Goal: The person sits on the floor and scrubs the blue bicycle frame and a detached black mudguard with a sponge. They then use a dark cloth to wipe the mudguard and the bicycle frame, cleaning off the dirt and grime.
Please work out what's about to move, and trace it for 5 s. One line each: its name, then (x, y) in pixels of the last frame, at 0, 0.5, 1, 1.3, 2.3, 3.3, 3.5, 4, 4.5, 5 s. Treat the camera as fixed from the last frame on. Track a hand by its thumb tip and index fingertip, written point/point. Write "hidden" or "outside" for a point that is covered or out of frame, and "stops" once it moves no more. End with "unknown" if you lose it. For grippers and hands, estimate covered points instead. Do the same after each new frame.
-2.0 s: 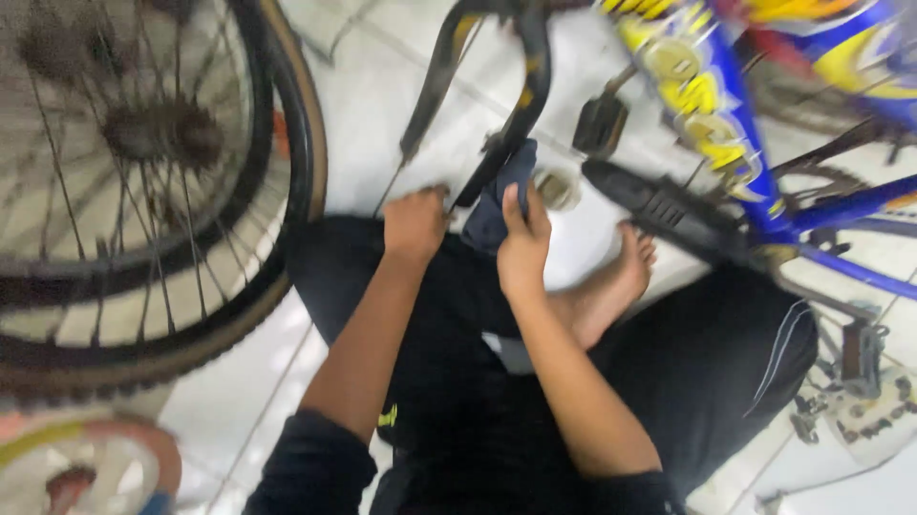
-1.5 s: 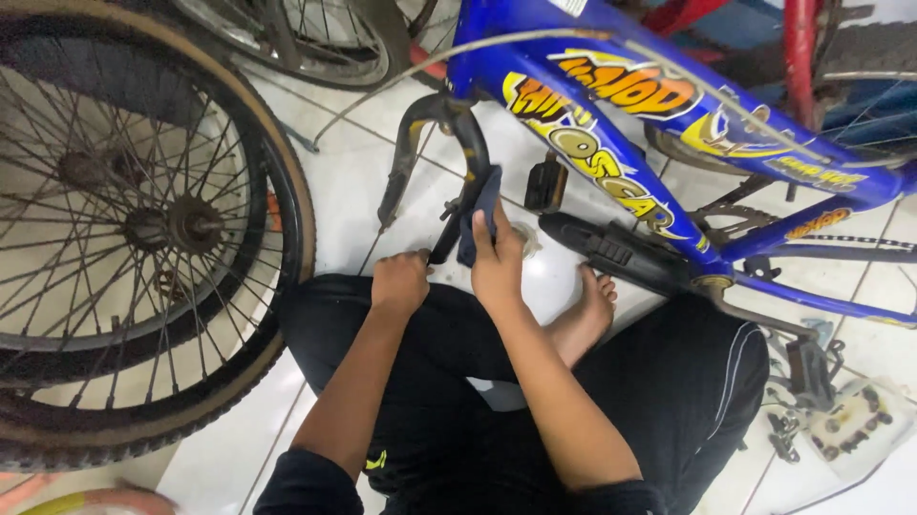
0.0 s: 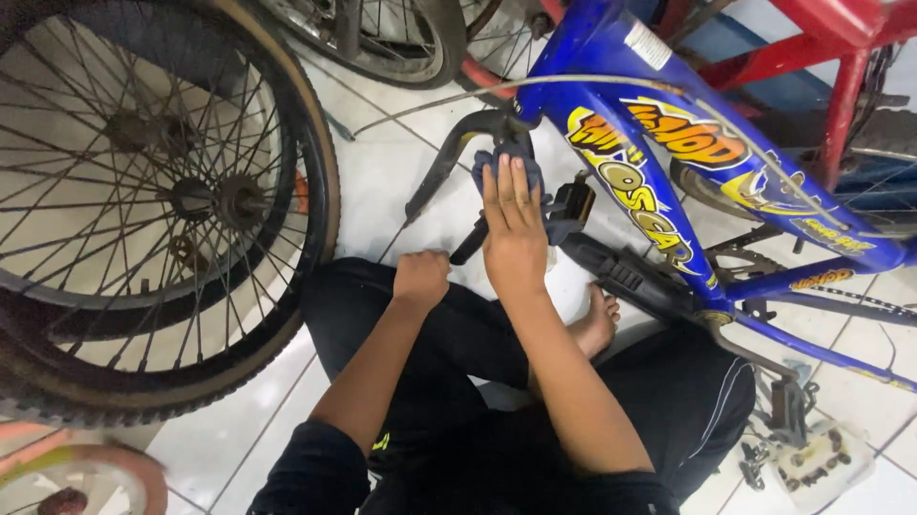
dark blue cloth: (506, 172) (505, 140) (519, 227) (524, 227) (437, 291) (451, 264) stops
small yellowish sponge: (541, 262) (541, 262) (541, 262) (541, 262) (541, 262) (540, 263) (540, 268) (538, 275) stops
left hand: (437, 265)/(435, 272) (437, 263)/(433, 271) (438, 260)/(433, 263) (443, 264)/(433, 254) (460, 298)/(428, 281) (450, 271)/(437, 253) stops
right hand: (498, 201)/(483, 165) (514, 175)/(505, 134) (522, 233)/(533, 205) (526, 235)/(539, 203) (516, 259)/(523, 246) (531, 259)/(534, 258) (533, 262)/(538, 260) (530, 261)/(526, 252) (530, 262)/(529, 252) (524, 271)/(532, 238)

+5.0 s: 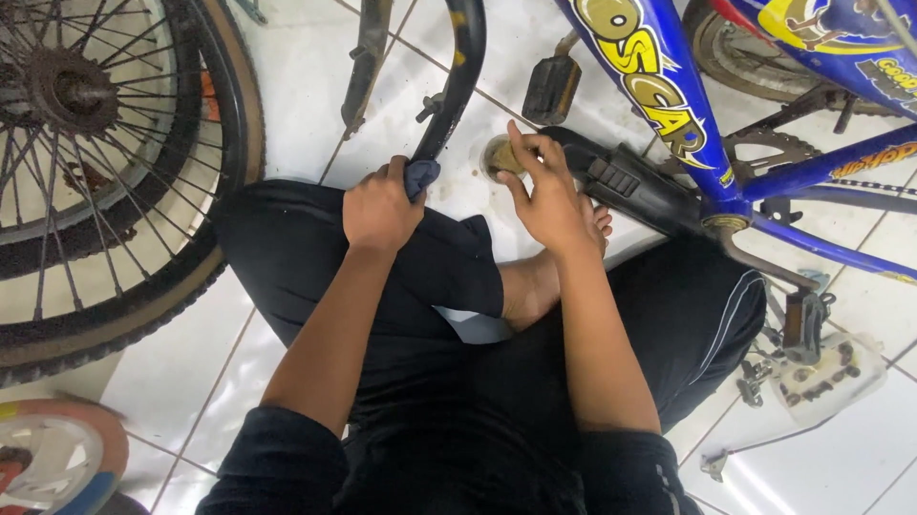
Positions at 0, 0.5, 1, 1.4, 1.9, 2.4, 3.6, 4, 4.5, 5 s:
right hand: (500, 171)/(507, 125) (492, 170)/(507, 147) (503, 167)/(509, 165) (494, 161)/(510, 163) (504, 164)/(497, 156) (505, 158)/(497, 131) (504, 163)/(502, 143) (502, 172)/(496, 150) (502, 161)/(500, 144) (513, 159)/(508, 147)

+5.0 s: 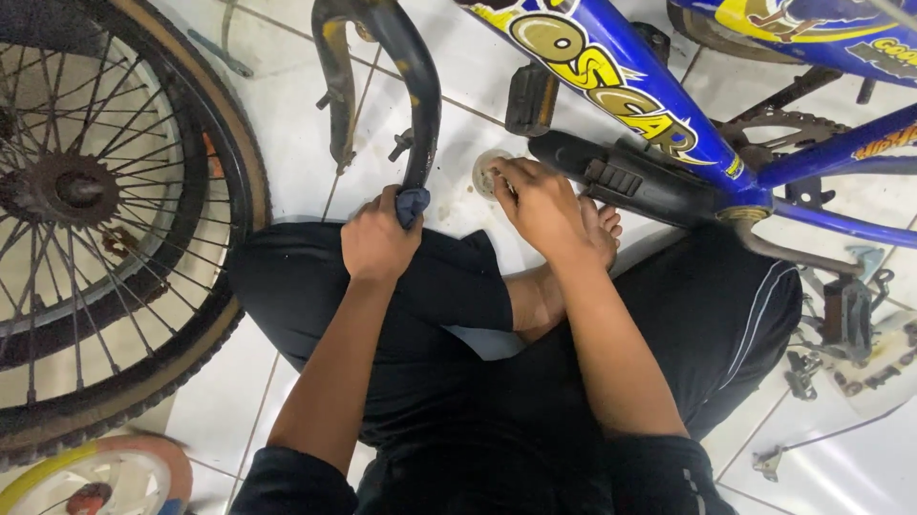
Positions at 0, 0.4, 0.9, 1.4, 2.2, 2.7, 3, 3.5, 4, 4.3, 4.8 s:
small yellowish sponge: (493, 177) (490, 172) (491, 172) (486, 176) (490, 174) (487, 177) (492, 181) (465, 179) (322, 42) (295, 8) outside
left hand: (413, 214)/(394, 192) (412, 213)/(392, 192) (415, 212)/(394, 192) (415, 214)/(393, 195) (415, 213)/(394, 194) (415, 213)/(393, 196) (414, 217)/(394, 199) (424, 221)/(403, 201) (428, 220)/(407, 191) (434, 222)/(412, 193) (439, 224)/(417, 201)
right hand: (499, 177)/(492, 165) (498, 173)/(486, 162) (499, 175)/(490, 164) (492, 175)/(481, 167) (496, 176)/(483, 170) (498, 175)/(484, 171) (499, 180)/(487, 176) (463, 181)/(458, 168) (340, 55)/(333, 52) (299, 16)/(301, 38) outside/(276, 2)

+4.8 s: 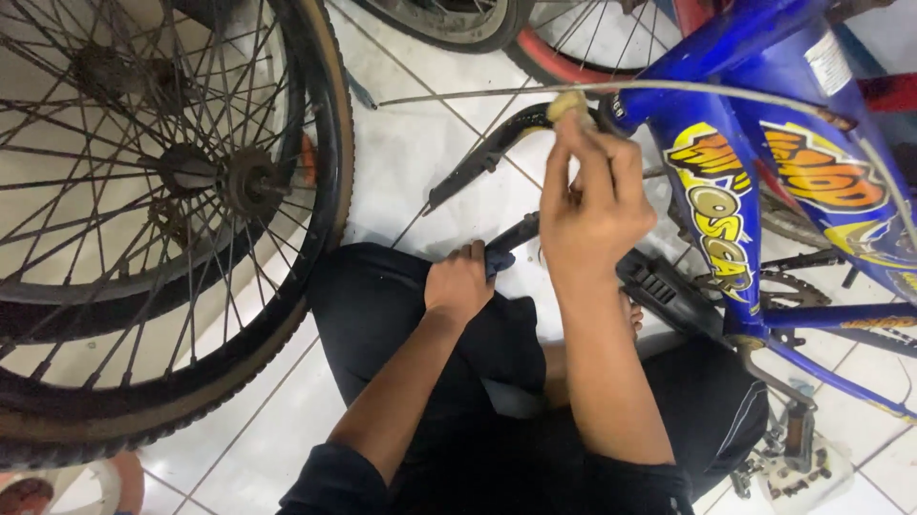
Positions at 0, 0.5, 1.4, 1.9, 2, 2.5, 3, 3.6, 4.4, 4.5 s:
dark blue cloth: (499, 263) (496, 266) (551, 274) (551, 274) (551, 274) (628, 224) (589, 203) (559, 197) (568, 190) (573, 191)
small yellowish sponge: (567, 109) (531, 155) (539, 189) (513, 189) (512, 190) (534, 138) (540, 118) (538, 125) (529, 138) (530, 136)
left hand: (488, 275)/(474, 250) (486, 277)/(474, 251) (515, 255)/(506, 221) (516, 210)/(499, 185) (514, 205)/(500, 189) (532, 144)/(526, 134) (536, 119)/(537, 118) (524, 128)/(534, 129) (521, 144)/(522, 154) (523, 145)/(523, 154)
right hand: (571, 123)/(563, 122) (536, 173)/(539, 163) (545, 203)/(558, 193) (526, 216)/(529, 207) (534, 221)/(524, 209) (606, 191)/(636, 171) (567, 163)/(605, 148) (566, 156)/(605, 138) stops

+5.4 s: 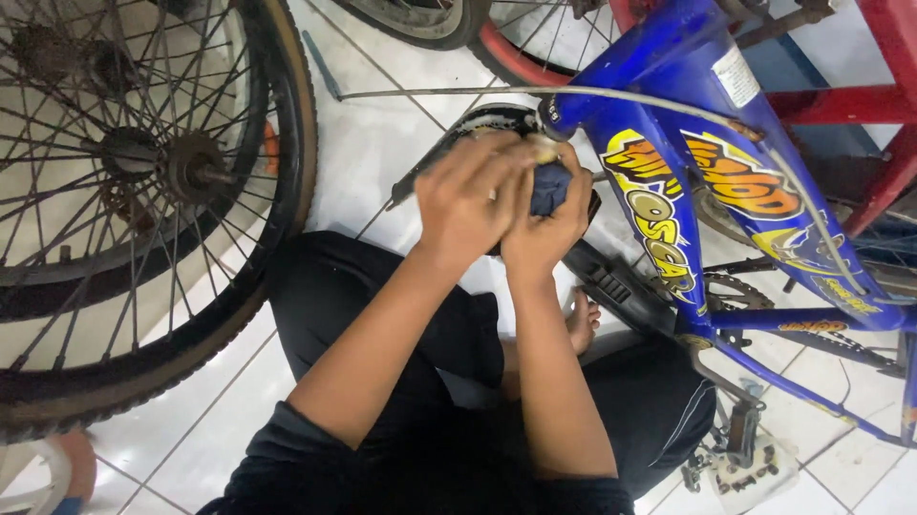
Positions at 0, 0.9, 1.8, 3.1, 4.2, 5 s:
dark blue cloth: (549, 190) (500, 197) (486, 202) (519, 220) (535, 209) (540, 207)
small yellowish sponge: (539, 149) (430, 130) (394, 186) (411, 201) (431, 176) (453, 181)
left hand: (518, 146)/(529, 154) (418, 138)/(422, 127) (385, 186)/(389, 186) (407, 213)/(408, 208) (431, 191)/(430, 188) (449, 195)/(445, 193)
right hand: (530, 163)/(558, 142) (513, 164)/(545, 148) (509, 159)/(545, 145) (536, 166)/(564, 149) stops

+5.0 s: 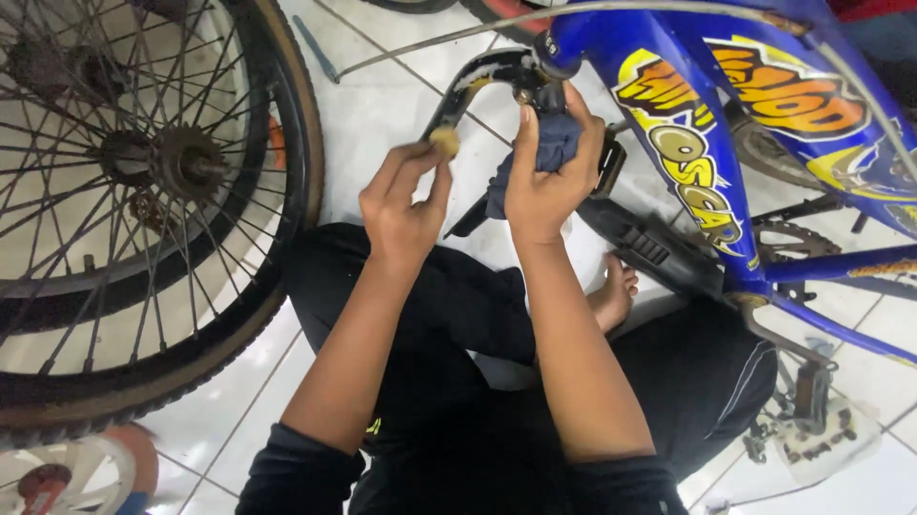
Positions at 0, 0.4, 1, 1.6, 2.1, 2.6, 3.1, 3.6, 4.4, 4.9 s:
dark blue cloth: (536, 157) (542, 160) (544, 160) (534, 190) (459, 303) (413, 260) (394, 247) stops
small yellowish sponge: (444, 142) (482, 96) (459, 100) (472, 178) (467, 236) (491, 216) (509, 138) (529, 111) (485, 135) (432, 187)
left hand: (442, 158)/(436, 155) (481, 102)/(483, 115) (459, 107)/(458, 119) (468, 186)/(468, 187) (461, 246)/(459, 238) (415, 260)/(403, 252) (389, 249)/(372, 237) stops
right hand: (528, 112)/(565, 88) (532, 116)/(569, 96) (532, 116)/(567, 90) (525, 152)/(589, 125) (472, 242)/(459, 234) (497, 199)/(502, 199) (500, 150)/(523, 129) (524, 124)/(525, 108) (489, 148)/(493, 128) (440, 200)/(440, 180)

